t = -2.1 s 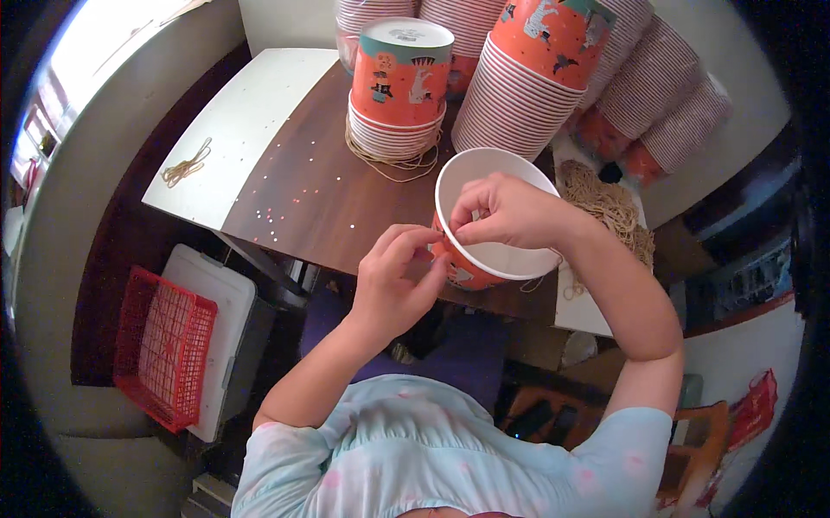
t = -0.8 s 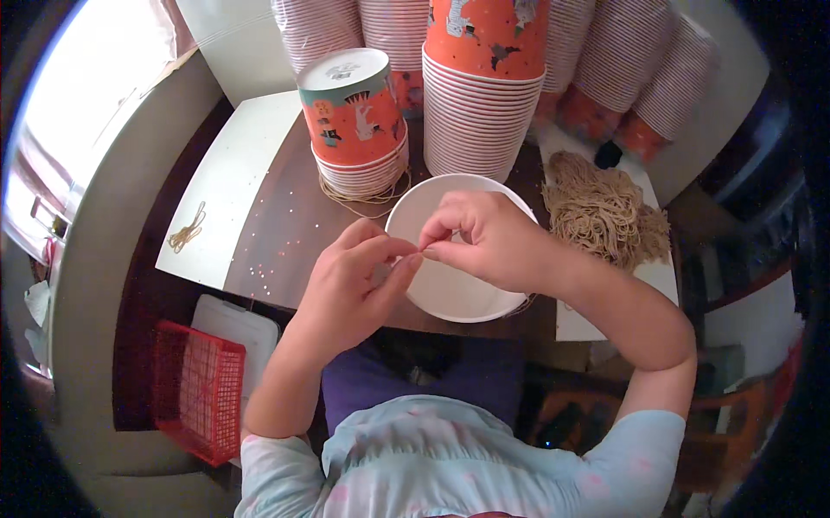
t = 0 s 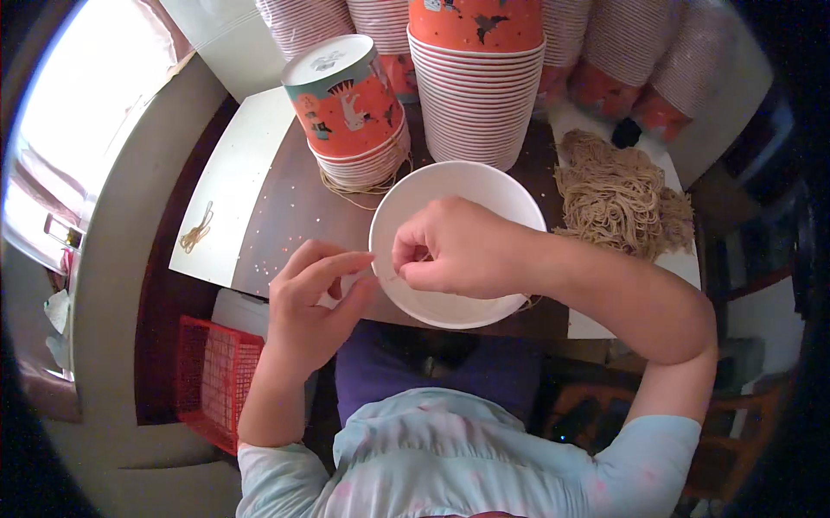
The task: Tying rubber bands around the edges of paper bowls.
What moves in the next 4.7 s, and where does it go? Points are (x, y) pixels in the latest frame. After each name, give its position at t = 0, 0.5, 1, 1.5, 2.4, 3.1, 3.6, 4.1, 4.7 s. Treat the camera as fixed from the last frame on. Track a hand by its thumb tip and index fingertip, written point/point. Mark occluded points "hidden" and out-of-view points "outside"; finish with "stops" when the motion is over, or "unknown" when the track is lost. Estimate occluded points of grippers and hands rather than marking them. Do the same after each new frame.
orange paper bowl with white interior: (458, 245) (458, 245) (458, 245) (455, 245) (444, 228) (439, 234) (453, 228) (391, 213) (352, 228)
tan twine string: (394, 276) (392, 274) (388, 277) (382, 281) (383, 301) (408, 310) (412, 291) (403, 283) (374, 299)
left hand: (368, 282)/(368, 262) (368, 292)/(367, 277) (375, 293)/(372, 276) (375, 293)/(375, 278) (371, 332)/(372, 327) (413, 354)/(414, 352) (407, 313)/(409, 279) (391, 295)/(403, 294) (369, 310)/(371, 308)
right hand: (414, 274)/(410, 271) (409, 269)/(408, 267) (404, 270)/(403, 268) (397, 275)/(396, 273) (437, 302)/(424, 237) (411, 334)/(411, 323) (418, 330)/(412, 317) (414, 287)/(411, 276) (393, 297)/(379, 291)

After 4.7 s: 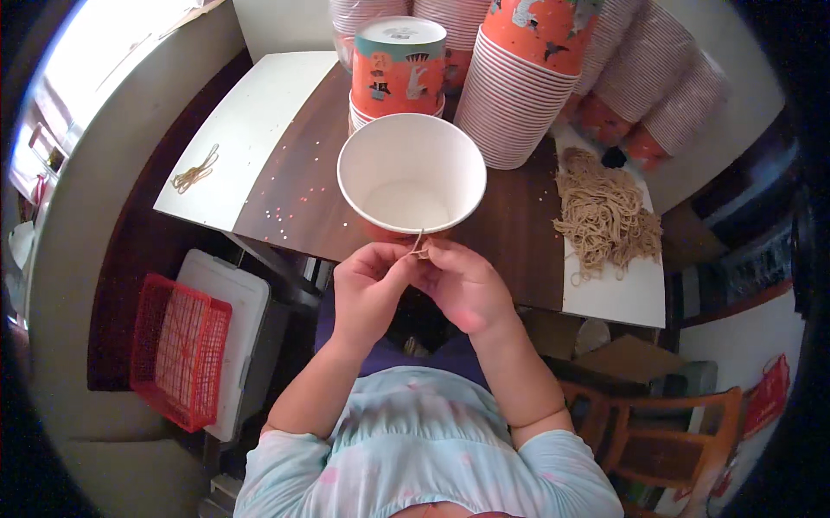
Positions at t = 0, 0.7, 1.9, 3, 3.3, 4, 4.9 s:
tan twine string: (418, 247) (426, 247) (438, 244) (421, 250) (414, 258) (410, 250) (403, 246)
left hand: (412, 256)/(413, 257) (418, 256)/(421, 255) (419, 257)/(415, 249) (408, 255)/(408, 262) (400, 264)/(398, 268) (391, 254)/(394, 253) (396, 242)/(402, 249)
right hand: (436, 247)/(421, 242) (440, 241)/(427, 239) (466, 238)/(451, 232) (449, 238)/(427, 242) (443, 236)/(421, 246) (425, 243)/(417, 249) (425, 234)/(416, 238)

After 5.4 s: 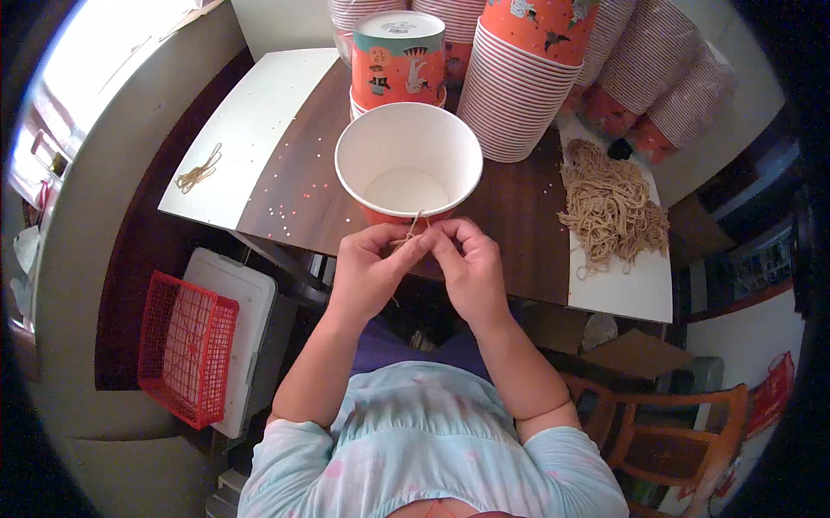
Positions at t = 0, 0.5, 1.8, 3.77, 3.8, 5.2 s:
orange paper bowl with white interior: (409, 164) (409, 165) (409, 163) (407, 161) (407, 160) (468, 190)
tan twine string: (414, 231) (414, 230) (421, 228) (409, 241) (409, 239) (493, 152)
left hand: (424, 239)/(421, 237) (401, 232)/(407, 241) (407, 235)/(410, 240) (396, 291)/(398, 285) (397, 291)/(399, 286) (395, 197)/(385, 216)
right hand: (428, 232)/(428, 233) (439, 221)/(432, 224) (424, 237)/(425, 234) (412, 261)/(408, 245) (405, 261)/(399, 249) (515, 143)/(508, 155)

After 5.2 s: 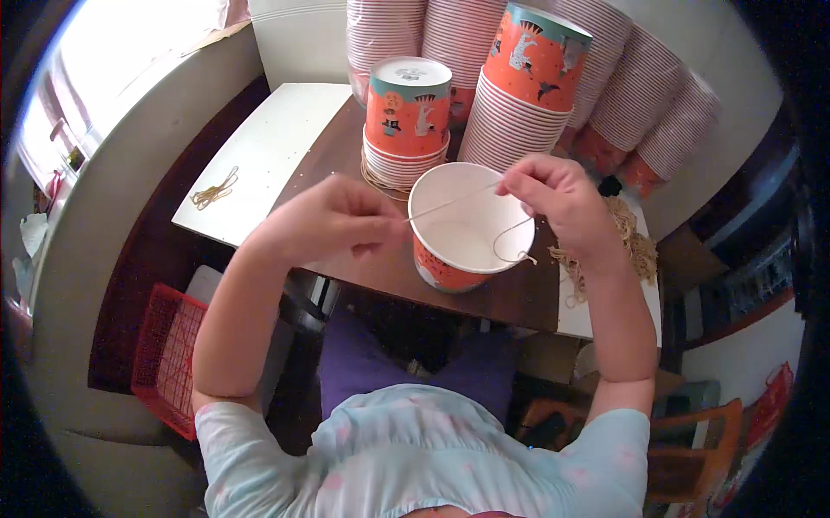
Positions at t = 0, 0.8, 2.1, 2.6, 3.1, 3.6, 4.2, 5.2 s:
orange paper bowl with white interior: (468, 225) (468, 225) (458, 232) (449, 243) (450, 248) (461, 248) (484, 247) (493, 267)
tan twine string: (486, 192) (441, 219) (506, 238) (486, 264) (484, 268) (484, 263) (486, 271) (468, 247)
left hand: (404, 227)/(394, 243) (416, 212)/(427, 235) (409, 193)/(407, 183) (408, 190)/(417, 184) (417, 188)/(423, 186) (431, 204)/(423, 194) (439, 200)/(422, 204) (423, 229)/(427, 228)
right hand: (505, 184)/(499, 194) (453, 216)/(454, 214) (493, 197)/(494, 194) (498, 204)/(502, 201) (499, 202)/(500, 202) (497, 199)/(499, 198) (481, 194)/(483, 192) (467, 226)/(469, 221)

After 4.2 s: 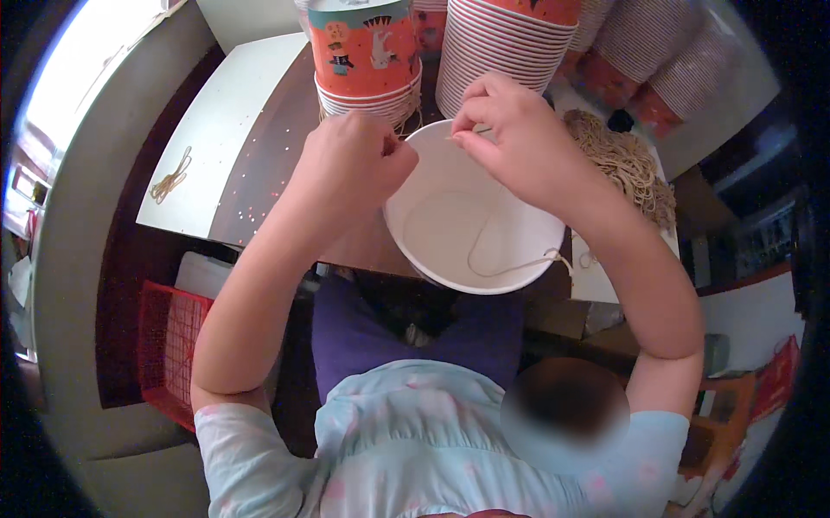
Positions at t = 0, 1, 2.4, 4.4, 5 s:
orange paper bowl with white interior: (473, 207) (487, 237) (486, 236) (473, 213) (487, 169)
tan twine string: (477, 241) (450, 211) (431, 235) (429, 237) (498, 197)
left hand: (407, 149)/(387, 157) (387, 192)/(395, 189) (388, 209)/(398, 198) (376, 235)/(386, 236) (394, 237)/(403, 245)
right hand: (462, 137)/(465, 134) (446, 183)/(449, 175) (425, 202)/(429, 206) (442, 250)/(442, 228) (461, 232)/(455, 192)

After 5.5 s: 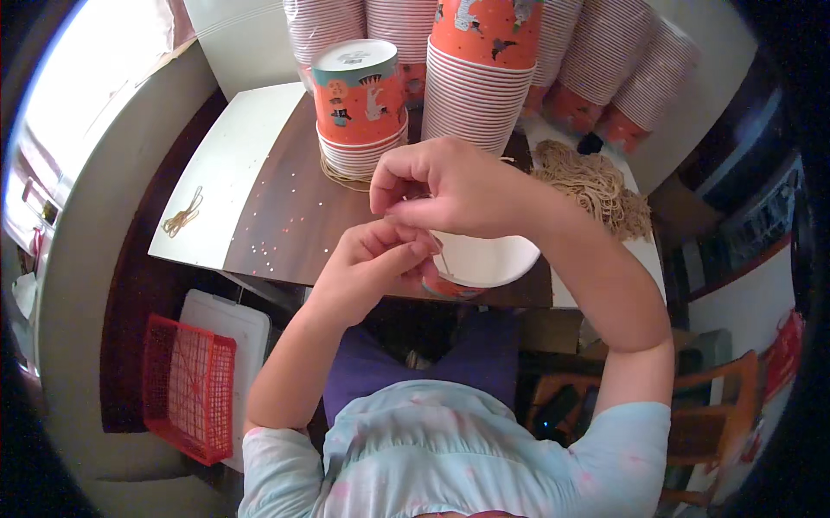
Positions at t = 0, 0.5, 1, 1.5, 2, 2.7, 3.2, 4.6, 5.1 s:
orange paper bowl with white interior: (472, 237) (463, 225) (463, 223) (438, 208) (378, 218) (382, 215) (380, 216) (375, 212) (373, 211)
tan twine string: (440, 255) (425, 232) (442, 242) (419, 257) (393, 274) (398, 263) (392, 265) (382, 262) (381, 261)
left hand: (421, 243)/(432, 245) (411, 244)/(416, 250) (411, 276)/(413, 269) (404, 284)/(411, 280) (388, 293)/(394, 286) (397, 304)/(391, 288) (394, 304)/(390, 295) (383, 291)/(382, 279) (381, 289)/(381, 280)
right hand: (400, 219)/(389, 209) (462, 250)/(454, 234) (454, 293)/(464, 286) (432, 288)/(431, 270) (422, 284)/(408, 288) (416, 283)/(402, 285) (416, 274)/(404, 283) (418, 290)/(421, 282) (410, 292)/(412, 276)

